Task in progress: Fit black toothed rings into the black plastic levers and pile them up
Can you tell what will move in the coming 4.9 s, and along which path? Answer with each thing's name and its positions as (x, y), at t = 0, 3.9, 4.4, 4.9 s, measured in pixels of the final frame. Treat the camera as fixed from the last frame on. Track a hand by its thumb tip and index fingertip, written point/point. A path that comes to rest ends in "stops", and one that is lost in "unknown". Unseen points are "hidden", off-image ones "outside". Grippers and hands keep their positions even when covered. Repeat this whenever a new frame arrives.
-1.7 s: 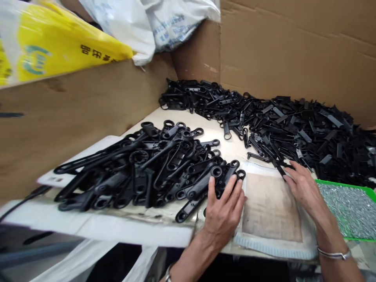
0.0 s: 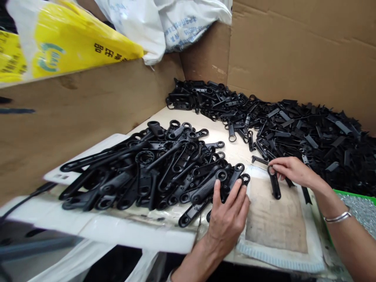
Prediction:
black toothed ring: hidden (264, 103) (275, 104) hidden
right hand: (274, 167)/(268, 171) (264, 109)/(263, 106) (278, 108)/(276, 106) unknown

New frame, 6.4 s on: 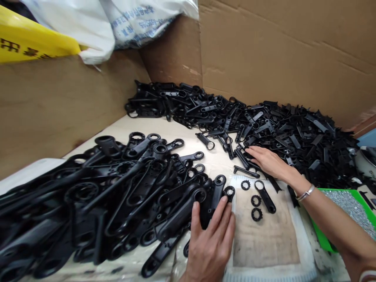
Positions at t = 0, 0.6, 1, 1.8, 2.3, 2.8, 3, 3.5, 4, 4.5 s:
black plastic lever: (266, 197) (266, 197) (266, 197) (266, 197) (266, 197) (266, 197) (266, 197) (264, 188) (284, 224) (261, 237)
black toothed ring: hidden hidden hidden (285, 133) (282, 227) (280, 230) (287, 227) (291, 229) (293, 221) (268, 237)
right hand: (251, 159)/(245, 153) (248, 167)/(242, 164) (285, 142)/(281, 140) (285, 134)/(284, 132) (287, 225)/(274, 222) (282, 236)/(273, 225) (288, 233)/(280, 222) (292, 234)/(285, 222) (293, 230)/(289, 212) (271, 246)/(265, 232)

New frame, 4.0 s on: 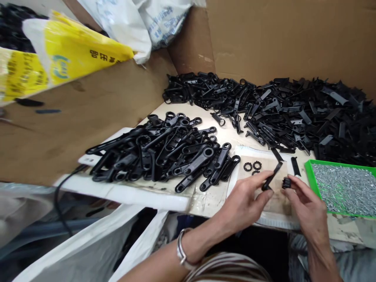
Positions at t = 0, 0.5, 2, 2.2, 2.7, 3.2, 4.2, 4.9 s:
black plastic lever: (271, 177) (247, 181) (247, 195) (238, 190) (199, 173) (155, 153) stops
black toothed ring: (257, 165) (257, 165) (257, 165) (257, 165) (257, 165) (262, 168) (272, 174) (254, 182)
black toothed ring: (287, 183) (259, 188) (253, 193) (244, 189) hidden hidden hidden hidden
black plastic lever: hidden hidden hidden hidden (274, 152) (261, 172) (241, 191) (240, 188)
left hand: (271, 190)/(277, 174) (256, 192)/(254, 178) (250, 200)/(259, 189) (233, 198)/(244, 180) (178, 148)/(189, 135) (248, 185)/(256, 169) (245, 205)/(248, 185) (248, 198)/(251, 179)
right hand: (284, 189)/(285, 177) (260, 195)/(256, 184) (254, 195)/(246, 194) (249, 186)/(243, 182) (273, 144)/(272, 144) (277, 172)/(274, 169) (273, 179)/(273, 177) (254, 186)/(254, 178)

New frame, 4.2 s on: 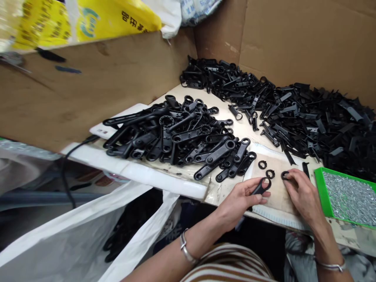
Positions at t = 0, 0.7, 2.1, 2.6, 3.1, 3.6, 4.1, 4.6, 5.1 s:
black toothed ring: (270, 174) (270, 174) (270, 174) (270, 173) (279, 180) (286, 189) (290, 187) (269, 187) (275, 199)
black toothed ring: (286, 175) (273, 179) (263, 194) hidden hidden hidden hidden hidden hidden
black plastic lever: (261, 186) (262, 184) (259, 197) hidden hidden hidden hidden hidden hidden
black plastic lever: hidden hidden hidden hidden hidden hidden (262, 193) (265, 191) (273, 201)
left hand: (268, 200)/(268, 182) (271, 194)/(271, 176) (262, 202)/(266, 183) (214, 159)/(225, 144) (259, 133)/(262, 138) (285, 141)/(283, 144) (276, 194)/(275, 179) (273, 202)/(282, 187) (274, 207)/(280, 191)
right hand: (287, 180)/(285, 178) (274, 184)/(274, 176) (263, 194)/(255, 198) (268, 178)/(267, 169) (279, 184)/(276, 175) (287, 188)/(279, 181) (289, 194)/(288, 183) (273, 191)/(267, 181) (277, 201)/(274, 186)

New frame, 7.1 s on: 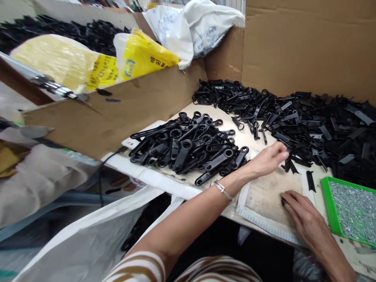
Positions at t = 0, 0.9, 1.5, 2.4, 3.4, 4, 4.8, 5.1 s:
black toothed ring: (284, 201) (284, 188) (284, 188) hidden hidden hidden hidden hidden
black plastic lever: (287, 162) (275, 196) (279, 191) hidden hidden hidden hidden hidden
left hand: (288, 155)/(286, 160) (285, 192)/(284, 179) (278, 202)/(290, 188) (236, 179)/(250, 164) (225, 163)/(227, 149) (236, 175)/(246, 165) (232, 168)/(240, 161) (237, 171)/(241, 167)
right hand: (290, 206)/(280, 197) (285, 193)/(286, 182) (285, 192)/(284, 182) (307, 183)/(305, 173) (300, 163)/(295, 157) (302, 162)/(300, 156) (301, 158)/(299, 157) (301, 157)/(298, 158)

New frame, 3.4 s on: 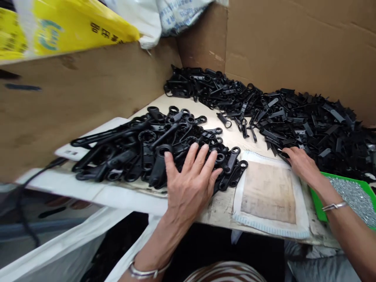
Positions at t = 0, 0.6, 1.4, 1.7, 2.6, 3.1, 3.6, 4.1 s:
black plastic lever: hidden hidden hidden hidden hidden hidden (234, 116) (240, 111)
left hand: (218, 168)/(219, 152) (230, 178)/(239, 166) (225, 171)/(233, 163) (230, 174)/(234, 169) (225, 174)/(230, 171) (227, 174)/(232, 171) (227, 175)/(230, 172) (225, 176)/(229, 172)
right hand: (288, 158)/(283, 153) (289, 157)/(288, 152) (288, 153)/(286, 152) (288, 153)/(286, 153) (257, 117)/(263, 109) (276, 118)/(276, 111) (240, 129)/(241, 115) (248, 113)/(247, 108)

